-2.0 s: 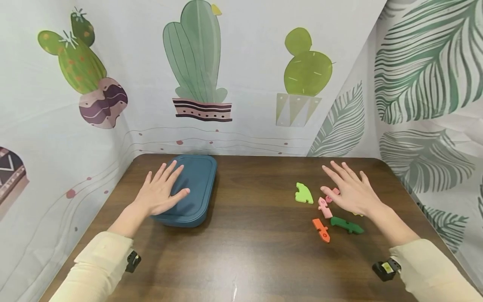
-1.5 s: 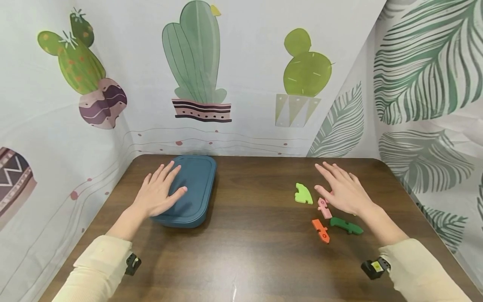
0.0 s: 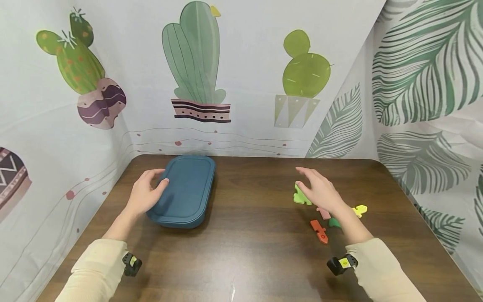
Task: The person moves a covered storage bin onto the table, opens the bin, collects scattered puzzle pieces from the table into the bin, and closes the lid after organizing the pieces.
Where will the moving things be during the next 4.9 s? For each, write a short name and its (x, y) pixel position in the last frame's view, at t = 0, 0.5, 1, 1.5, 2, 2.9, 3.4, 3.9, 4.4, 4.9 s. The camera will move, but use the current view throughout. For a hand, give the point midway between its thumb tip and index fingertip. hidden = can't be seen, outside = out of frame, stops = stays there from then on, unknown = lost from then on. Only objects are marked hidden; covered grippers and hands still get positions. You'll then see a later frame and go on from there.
left hand: (166, 175) (161, 176) (158, 177) (157, 179) (158, 181) (159, 184) stops
right hand: (298, 176) (289, 177) (280, 177) (270, 180) (261, 184) (240, 188) (230, 190) (221, 191) (213, 190) (207, 192)

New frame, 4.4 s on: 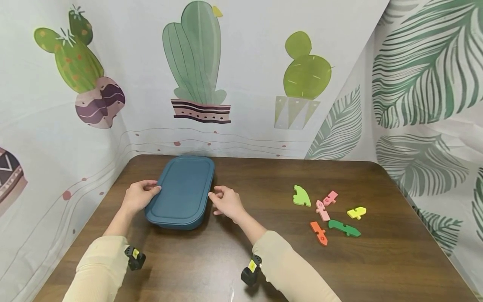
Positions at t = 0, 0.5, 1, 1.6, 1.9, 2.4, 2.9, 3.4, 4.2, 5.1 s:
blue storage bin lid: (183, 190) (183, 190) (184, 190) (189, 190) (191, 191) (195, 192) (200, 193) (204, 193) (212, 194) (220, 195)
blue storage bin: (176, 226) (176, 226) (177, 226) (182, 227) (186, 228) (189, 229) (194, 230) (200, 231) (208, 232) (217, 234)
left hand: (158, 185) (159, 185) (160, 186) (165, 187) (168, 188) (171, 189) (176, 190) (182, 191) (189, 192) (197, 193)
right hand: (212, 191) (207, 193) (207, 193) (214, 194) (216, 195) (220, 195) (225, 197) (231, 197) (239, 199) (248, 201)

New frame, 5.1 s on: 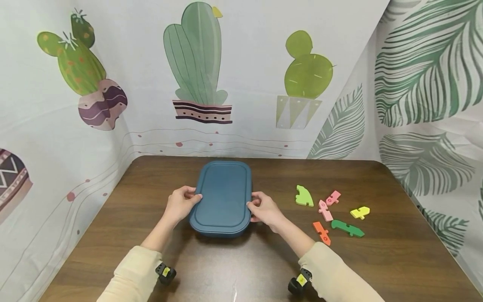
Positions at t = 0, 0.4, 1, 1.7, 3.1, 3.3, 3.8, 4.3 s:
blue storage bin lid: (222, 195) (225, 196) (231, 196) (236, 196) (243, 197) stops
blue storage bin: (220, 234) (223, 234) (229, 235) (234, 236) (242, 237) stops
left hand: (199, 193) (203, 194) (208, 194) (214, 194) (221, 195) stops
right hand: (250, 201) (252, 202) (258, 202) (264, 202) (271, 202) stops

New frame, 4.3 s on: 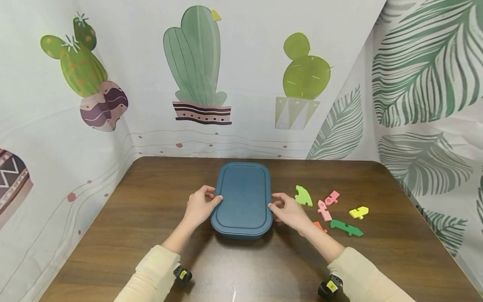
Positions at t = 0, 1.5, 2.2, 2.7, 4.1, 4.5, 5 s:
left hand: (220, 194) (228, 211) (231, 222) (231, 225) stops
right hand: (272, 201) (265, 208) (257, 221) (254, 228) stops

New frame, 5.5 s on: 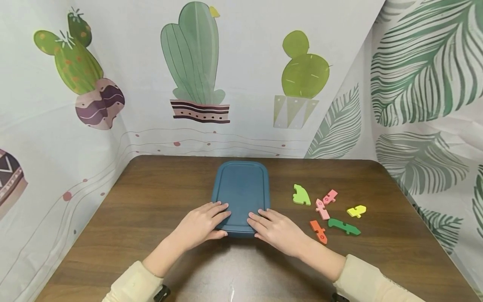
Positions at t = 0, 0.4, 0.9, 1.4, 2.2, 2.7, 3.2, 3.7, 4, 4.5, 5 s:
left hand: (230, 224) (230, 223) (229, 222) (229, 220) (229, 215) (228, 214) (225, 209) (215, 193) (212, 187) stops
right hand: (253, 229) (253, 227) (252, 226) (252, 225) (254, 218) (253, 217) stops

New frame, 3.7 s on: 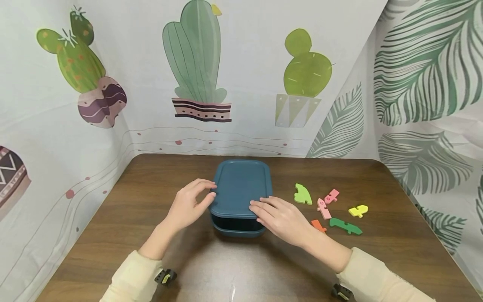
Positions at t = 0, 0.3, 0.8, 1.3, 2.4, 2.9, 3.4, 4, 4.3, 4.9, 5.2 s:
left hand: (216, 192) (214, 186) (212, 181) (213, 182) (218, 185) stops

